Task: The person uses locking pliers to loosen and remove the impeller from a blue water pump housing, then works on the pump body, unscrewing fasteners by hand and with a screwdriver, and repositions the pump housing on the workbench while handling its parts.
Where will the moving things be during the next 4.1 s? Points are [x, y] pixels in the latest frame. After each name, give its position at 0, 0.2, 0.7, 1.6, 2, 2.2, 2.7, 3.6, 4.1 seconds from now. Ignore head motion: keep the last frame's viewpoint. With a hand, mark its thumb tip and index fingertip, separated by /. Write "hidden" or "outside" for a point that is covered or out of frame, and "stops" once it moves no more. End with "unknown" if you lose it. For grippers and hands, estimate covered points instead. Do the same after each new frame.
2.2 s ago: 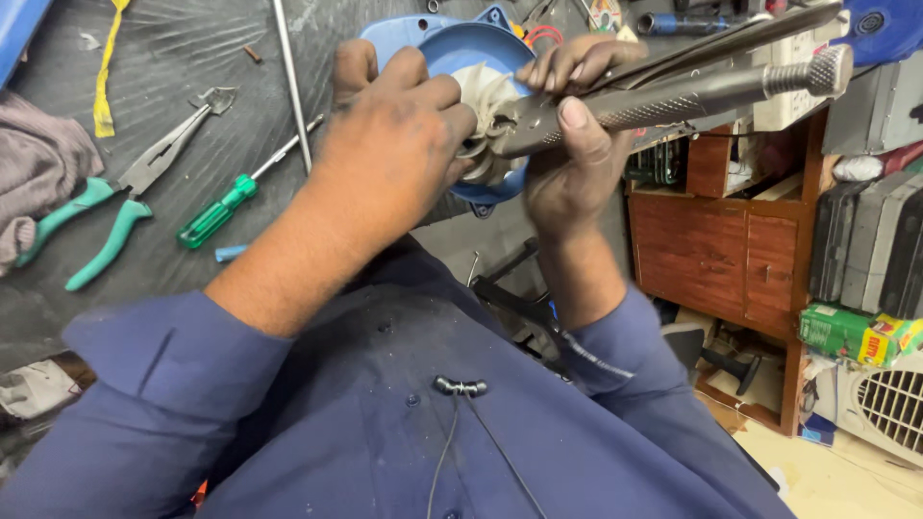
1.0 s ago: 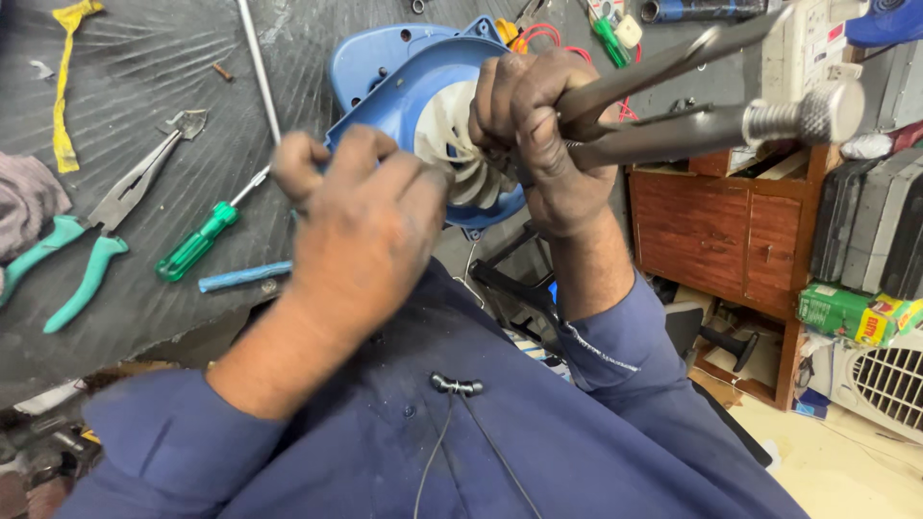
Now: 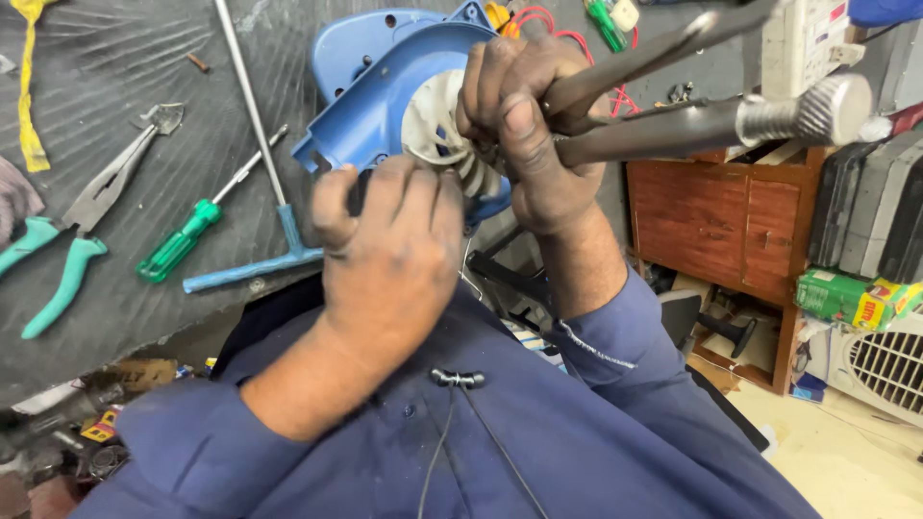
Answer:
blue pump housing with white impeller: [425, 118] [434, 120] [432, 122] [417, 127] [447, 131] [420, 123] [431, 118] [413, 113] [415, 134]
steel locking pliers: [663, 104] [662, 96] [661, 111] [662, 103] [651, 95] [653, 107] [651, 111] [710, 126] [608, 145]
left hand: [458, 202]/[450, 173] [406, 168]/[416, 138] [442, 180]/[432, 171] [473, 207]/[467, 190] [417, 180]/[417, 131] [469, 192]/[449, 177] [453, 203]/[443, 206] [422, 187]/[423, 178] [461, 187]/[453, 188]
right hand: [515, 109]/[515, 114] [511, 111]/[516, 113] [509, 115]/[514, 119] [529, 87]/[531, 99] [525, 91]/[528, 97] [522, 97]/[529, 106] [549, 179]/[532, 95] outside/[575, 193] [677, 42]/[536, 151]

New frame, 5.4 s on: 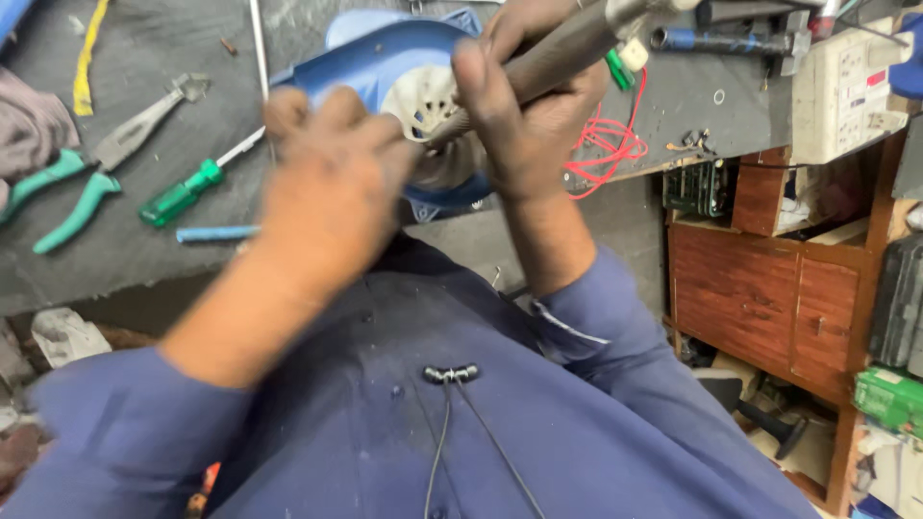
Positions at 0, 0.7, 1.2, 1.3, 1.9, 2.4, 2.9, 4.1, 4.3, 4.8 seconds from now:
blue pump housing with white impeller: [411, 108] [408, 111] [406, 141] [407, 139] [392, 118] [388, 98] [336, 16] [421, 107] stops
steel locking pliers: [541, 69] [536, 151] [496, 70] [500, 63] [573, 70] [557, 164] [626, 248] [3, 131] outside [679, 29]
left hand: [393, 171]/[403, 162] [438, 212]/[429, 211] [344, 115]/[363, 108] [357, 143]/[359, 135] [347, 137]/[366, 129] [387, 186]/[388, 175] [505, 175]/[500, 60] [38, 84]/outside [67, 19]/[6, 57] [241, 173]/[240, 34]
right hand: [463, 48]/[495, 47] [432, 148]/[460, 134] [434, 156]/[449, 108] [421, 132]/[452, 103] [504, 149]/[477, 122] [422, 152]/[455, 133] [428, 205]/[378, 129] [563, 6]/outside [580, 12]/[564, 3] [640, 107]/[611, 68]

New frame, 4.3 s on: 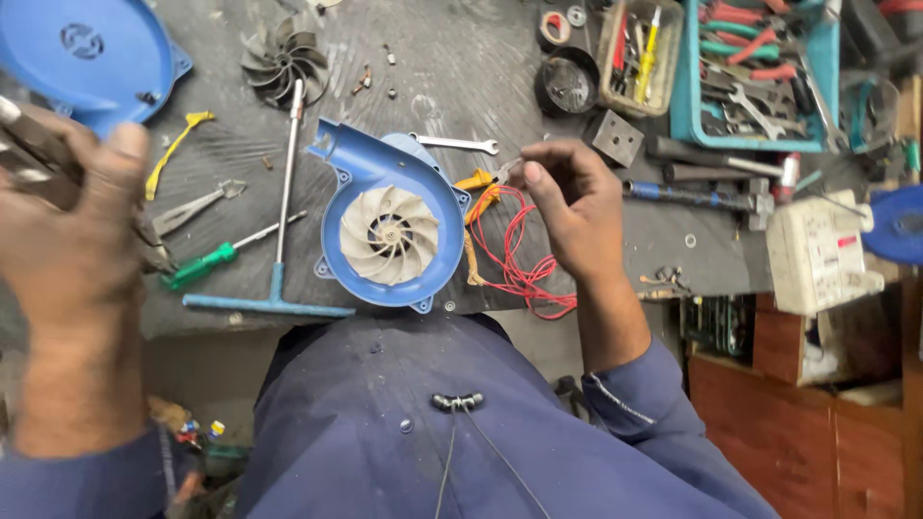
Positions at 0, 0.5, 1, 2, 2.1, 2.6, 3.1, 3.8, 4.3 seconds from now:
steel locking pliers: [65, 180] [598, 200] [656, 159] [762, 83] stops
silver combination wrench: [456, 143] [456, 143] [456, 143] [386, 288] [350, 283] [292, 274] [316, 253] [320, 260] [358, 271]
left hand: [142, 147]/[96, 165] [226, 257]/[244, 167] [239, 286]/[251, 249] [373, 302]/[372, 279] [342, 287]/[341, 272] [292, 285]/[281, 256] [341, 282]/[364, 231] [338, 291]/[362, 235] [369, 308]/[368, 235]
right hand: [528, 167]/[521, 159] [580, 242]/[561, 209] [663, 45]/[702, 27] [400, 299]/[403, 270] [397, 281]/[413, 201] [388, 296]/[401, 188] [382, 295]/[402, 184] [378, 294]/[401, 186] [382, 284]/[410, 177]

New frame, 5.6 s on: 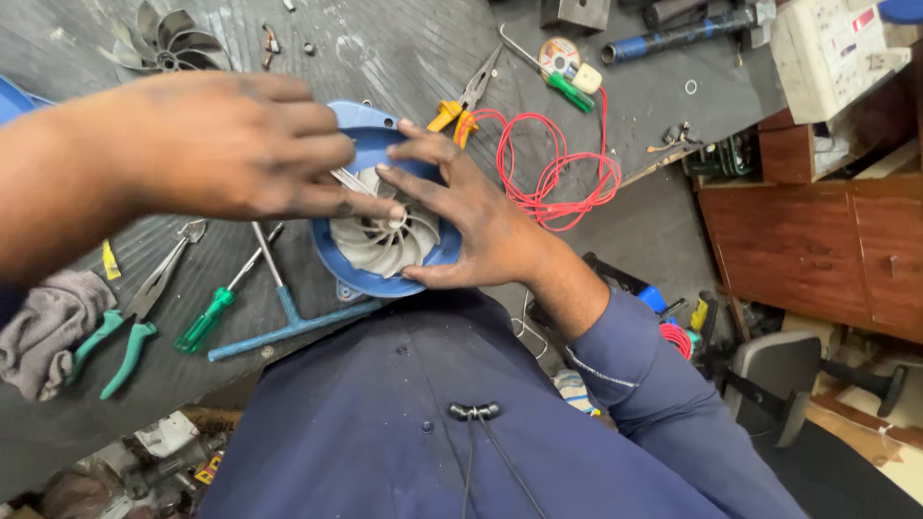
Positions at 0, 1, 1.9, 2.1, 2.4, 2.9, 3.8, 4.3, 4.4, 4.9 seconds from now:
blue pump housing with white impeller: [382, 216] [375, 217] [382, 214] [387, 218] [390, 221] [394, 217] stops
silver combination wrench: [346, 179] [280, 203] [294, 210] [306, 215] [312, 196] [307, 202] [331, 204] [319, 218] [295, 214] [266, 216]
left hand: [300, 188]/[395, 197] [313, 210]/[313, 192] [322, 221]/[322, 213] [331, 223]/[329, 215] [332, 209]/[335, 200] [334, 215]/[334, 203] [348, 219]/[326, 207] [328, 223]/[325, 213] [295, 226]/[303, 222] [282, 259]/[263, 226]
right hand: [406, 272]/[379, 175] [403, 271]/[384, 183] [424, 264]/[379, 189] [443, 261]/[379, 198] [461, 245]/[381, 207] [450, 260]/[392, 181] [448, 187]/[407, 181] [476, 226]/[466, 196] [479, 198]/[470, 150] [442, 274]/[411, 167]

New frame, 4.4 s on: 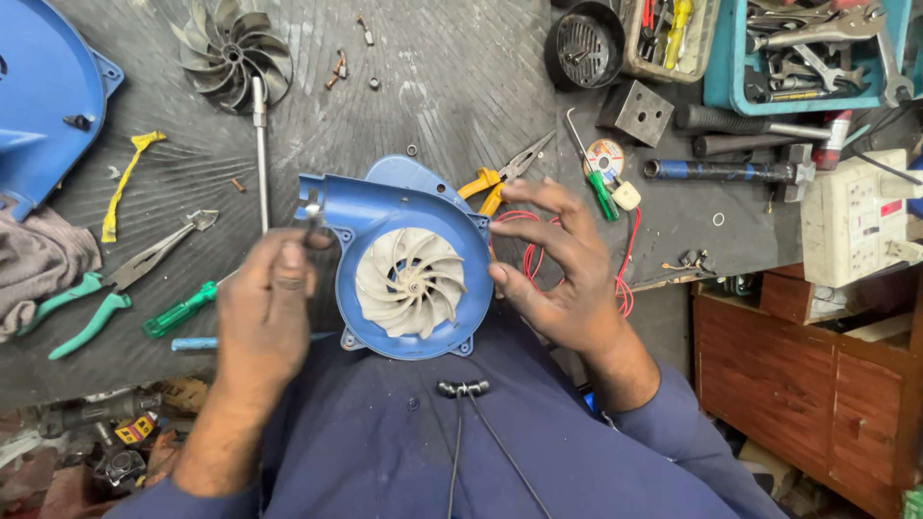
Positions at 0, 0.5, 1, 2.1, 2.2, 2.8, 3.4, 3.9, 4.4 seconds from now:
blue pump housing with white impeller: [408, 274] [409, 275] [406, 277] [401, 275] [399, 277] [421, 286] [405, 264] [379, 272] [379, 272]
silver combination wrench: [309, 231] [279, 225] [295, 202] stops
red power cord: [555, 267] [555, 267] [555, 267] [555, 267] [555, 267] [555, 267] [511, 371] [472, 345] [567, 358]
left hand: [305, 247]/[314, 241] [281, 273]/[273, 237] [348, 317]/[362, 283] [345, 311]/[349, 297] [343, 310]/[346, 296] [361, 376]/[339, 253] [365, 340]/[364, 247] [418, 381]/[392, 348] [474, 378]/[489, 355]
right hand: [492, 277]/[497, 231] [433, 339]/[436, 229] [454, 272]/[461, 247] [444, 279]/[443, 261] [440, 280]/[441, 266] [460, 330]/[471, 310] [574, 276]/[609, 262] [538, 311]/[527, 298] [499, 307]/[469, 314]

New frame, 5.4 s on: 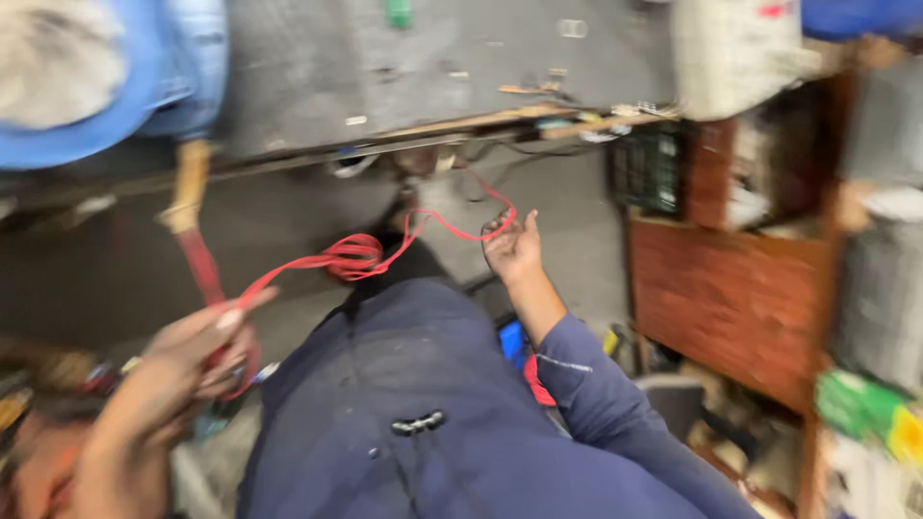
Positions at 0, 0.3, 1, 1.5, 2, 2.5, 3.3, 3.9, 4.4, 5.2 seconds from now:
blue pump housing with white impeller: [79, 72] [79, 72] [79, 72] [79, 72] [79, 72] [79, 72] [110, 83] [185, 84] [295, 103] [59, 82]
red power cord: [353, 257] [392, 260] [519, 175] [495, 139] [409, 173] [565, 142] [565, 142] [565, 142] [565, 142] [396, 176]
left hand: [235, 315]/[272, 298] [247, 260]/[264, 248] [232, 144]/[240, 131] [271, 181]/[233, 145] [243, 247]/[210, 235] outside outside [62, 138]/[71, 73] [194, 138]/[201, 80] outside
right hand: [541, 191]/[505, 193] [744, 192]/[701, 203] outside [743, 88]/[756, 83] [725, 89]/[750, 89] [329, 3]/[277, 35] outside/[156, 2] [379, 31]/[294, 60] [475, 64]/[391, 83] [741, 59]/[798, 40]

